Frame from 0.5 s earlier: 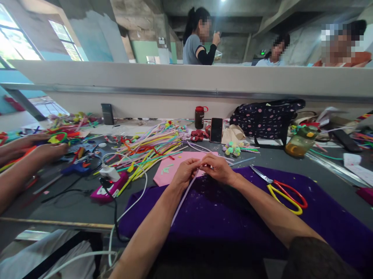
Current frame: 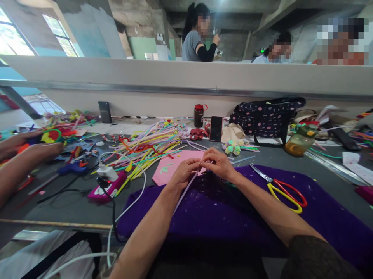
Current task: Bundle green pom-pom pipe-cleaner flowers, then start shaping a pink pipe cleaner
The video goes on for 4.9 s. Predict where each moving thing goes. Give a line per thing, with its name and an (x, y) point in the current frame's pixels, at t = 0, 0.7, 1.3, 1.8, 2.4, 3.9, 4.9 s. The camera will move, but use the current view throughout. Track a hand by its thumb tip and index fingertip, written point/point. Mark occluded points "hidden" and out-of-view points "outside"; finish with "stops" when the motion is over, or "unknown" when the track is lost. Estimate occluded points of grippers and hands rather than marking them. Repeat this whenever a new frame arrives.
pale pink pipe cleaner: (186, 188) (180, 197) (185, 195) (191, 191) (192, 192) (195, 188) (219, 188)
left hand: (204, 165)/(204, 164) (205, 168)/(205, 169) (208, 167)/(207, 169) (205, 166)/(205, 168) (203, 162)/(200, 167) (199, 158)/(202, 158) (203, 163)/(199, 164)

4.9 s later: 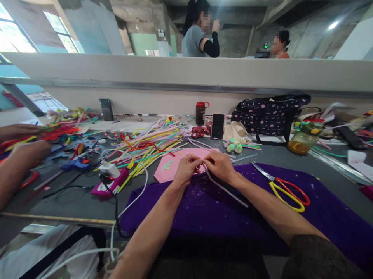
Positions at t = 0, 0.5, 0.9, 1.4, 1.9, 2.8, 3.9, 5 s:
pale pink pipe cleaner: (220, 186) (214, 192) (204, 194) (194, 197) (184, 193) (187, 194) (189, 192) (191, 193)
left hand: (204, 161)/(200, 162) (203, 158)/(204, 161) (202, 159)/(201, 163) (199, 166)/(200, 167) (202, 164)/(202, 165) stops

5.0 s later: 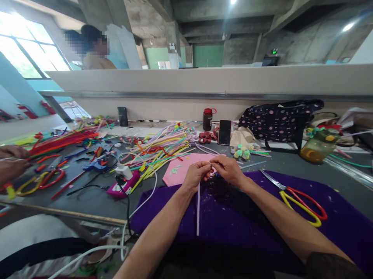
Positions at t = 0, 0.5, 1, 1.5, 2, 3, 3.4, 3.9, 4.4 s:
pale pink pipe cleaner: (199, 197) (201, 195) (202, 197) (210, 197) (219, 195) (234, 197) (236, 194) (234, 193) (238, 196)

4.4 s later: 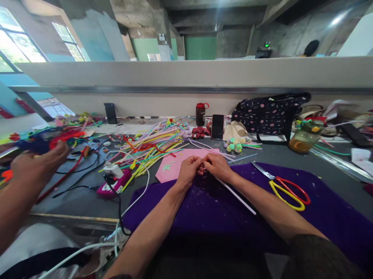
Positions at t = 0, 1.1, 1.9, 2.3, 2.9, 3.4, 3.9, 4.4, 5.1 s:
pale pink pipe cleaner: (230, 189) (222, 189) (200, 200) (198, 197) (194, 197) (196, 197) (199, 197) (209, 173) (207, 158)
left hand: (204, 160)/(203, 163) (203, 159)/(203, 160) (205, 163)/(204, 163) (206, 166)/(205, 166) (207, 170)/(207, 171) (206, 164)/(204, 167) (210, 169)/(208, 171) (213, 176)/(210, 180) (210, 166)/(208, 171)
right hand: (204, 161)/(205, 166) (203, 159)/(205, 159) (205, 159)/(208, 165) (206, 159)/(208, 165) (207, 164)/(211, 169) (209, 154)/(208, 161) (209, 162)/(210, 165) (223, 148)/(227, 151) (214, 143)/(211, 149)

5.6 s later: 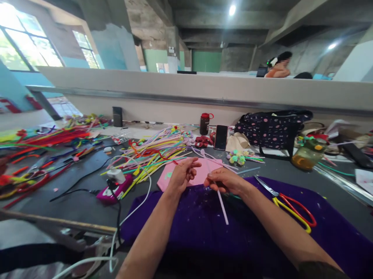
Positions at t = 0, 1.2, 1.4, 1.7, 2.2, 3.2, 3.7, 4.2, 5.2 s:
pale pink pipe cleaner: (219, 192) (192, 206) (192, 208) (193, 208) (195, 208) (202, 202) (199, 203) (197, 206) (209, 162)
left hand: (194, 161)/(198, 160) (212, 177)/(211, 184) (212, 177)/(211, 184) (210, 174)/(212, 182) (209, 174)/(211, 179) (205, 168)/(206, 170) (205, 170)/(203, 171) (201, 166)/(201, 171) (185, 160)/(181, 157)
right hand: (208, 176)/(205, 186) (212, 171)/(212, 175) (212, 172)/(212, 174) (213, 171)/(215, 174) (212, 166)/(209, 168) (206, 172)/(206, 175) (205, 181)/(207, 183) (200, 182)/(203, 184) (214, 160)/(216, 162)

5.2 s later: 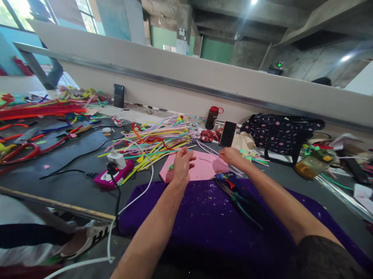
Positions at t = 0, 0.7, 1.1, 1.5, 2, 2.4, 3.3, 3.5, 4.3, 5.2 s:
pale pink pipe cleaner: hidden (216, 145) (223, 180) (211, 198) (198, 199) (201, 194) (197, 197) (198, 198) (200, 193) (199, 198)
left hand: (194, 152)/(189, 148) (199, 153)/(196, 151) (200, 152)/(201, 152) (211, 161)/(213, 163) (220, 174)/(218, 177) (220, 169)/(219, 169) (221, 171)/(219, 174) (219, 170)/(219, 175) (218, 165)/(215, 168) (220, 171)/(218, 176)
right hand: (221, 156)/(221, 159) (221, 145)/(220, 146) (219, 172)/(221, 175) (220, 174)/(216, 176) (227, 169)/(223, 169) (227, 173)/(223, 175) (221, 172)/(216, 171) (220, 173)/(216, 171) (227, 165)/(226, 168) (223, 170)/(218, 165)

